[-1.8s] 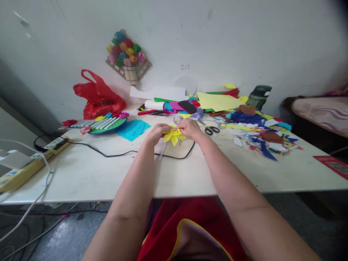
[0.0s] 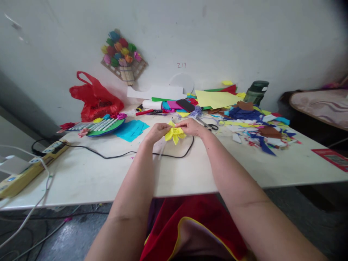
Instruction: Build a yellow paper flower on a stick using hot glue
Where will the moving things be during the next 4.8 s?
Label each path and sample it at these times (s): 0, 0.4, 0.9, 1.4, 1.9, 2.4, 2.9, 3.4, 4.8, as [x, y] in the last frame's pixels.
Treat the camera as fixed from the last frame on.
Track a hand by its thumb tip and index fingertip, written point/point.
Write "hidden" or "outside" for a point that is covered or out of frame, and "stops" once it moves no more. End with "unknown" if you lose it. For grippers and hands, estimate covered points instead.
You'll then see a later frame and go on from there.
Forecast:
yellow paper flower on a stick: [175, 133] [175, 133] [174, 132] [173, 131] [173, 132] [173, 133] [173, 132] [172, 132] [159, 122]
left hand: [173, 129]/[173, 130] [174, 128]/[173, 130] [170, 125]/[171, 128] [169, 127]/[171, 127] [171, 128]/[170, 127] [173, 130]/[170, 128] [173, 130]/[170, 127] [173, 130]/[170, 127] [158, 122]/[154, 121]

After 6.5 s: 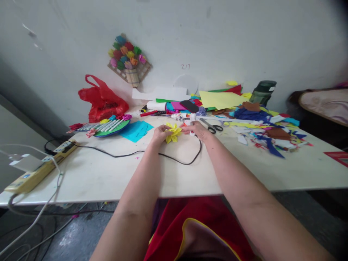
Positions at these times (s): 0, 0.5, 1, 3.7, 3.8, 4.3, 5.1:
yellow paper flower on a stick: hidden [173, 134] [171, 132] [169, 130] [169, 130] [168, 129] [158, 121]
white hot glue gun: [192, 124] [191, 124] [192, 121] [186, 123] [186, 122] [188, 119] [181, 126]
right hand: [181, 128]/[182, 128] [180, 129]/[182, 128] [182, 126]/[183, 126] [182, 132]/[184, 130] [182, 132]/[185, 130] [181, 128]/[186, 128] [188, 130]/[183, 123]

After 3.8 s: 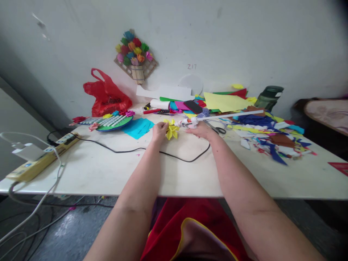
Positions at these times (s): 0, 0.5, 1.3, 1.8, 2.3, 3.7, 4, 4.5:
yellow paper flower on a stick: [171, 129] [171, 128] [161, 119] [170, 125] [175, 128] [176, 133] stops
white hot glue gun: [190, 123] [193, 119] [184, 126] [182, 120] stops
left hand: [168, 123]/[168, 127] [166, 122]/[166, 127] [154, 116]/[154, 120] [167, 118]/[165, 123] [174, 123]/[170, 126] [178, 129]/[175, 131] stops
right hand: [185, 132]/[188, 130] [185, 128]/[190, 128] [191, 131]/[186, 123] [187, 126]/[186, 126] [188, 122]/[185, 121] [181, 129]/[180, 129] stops

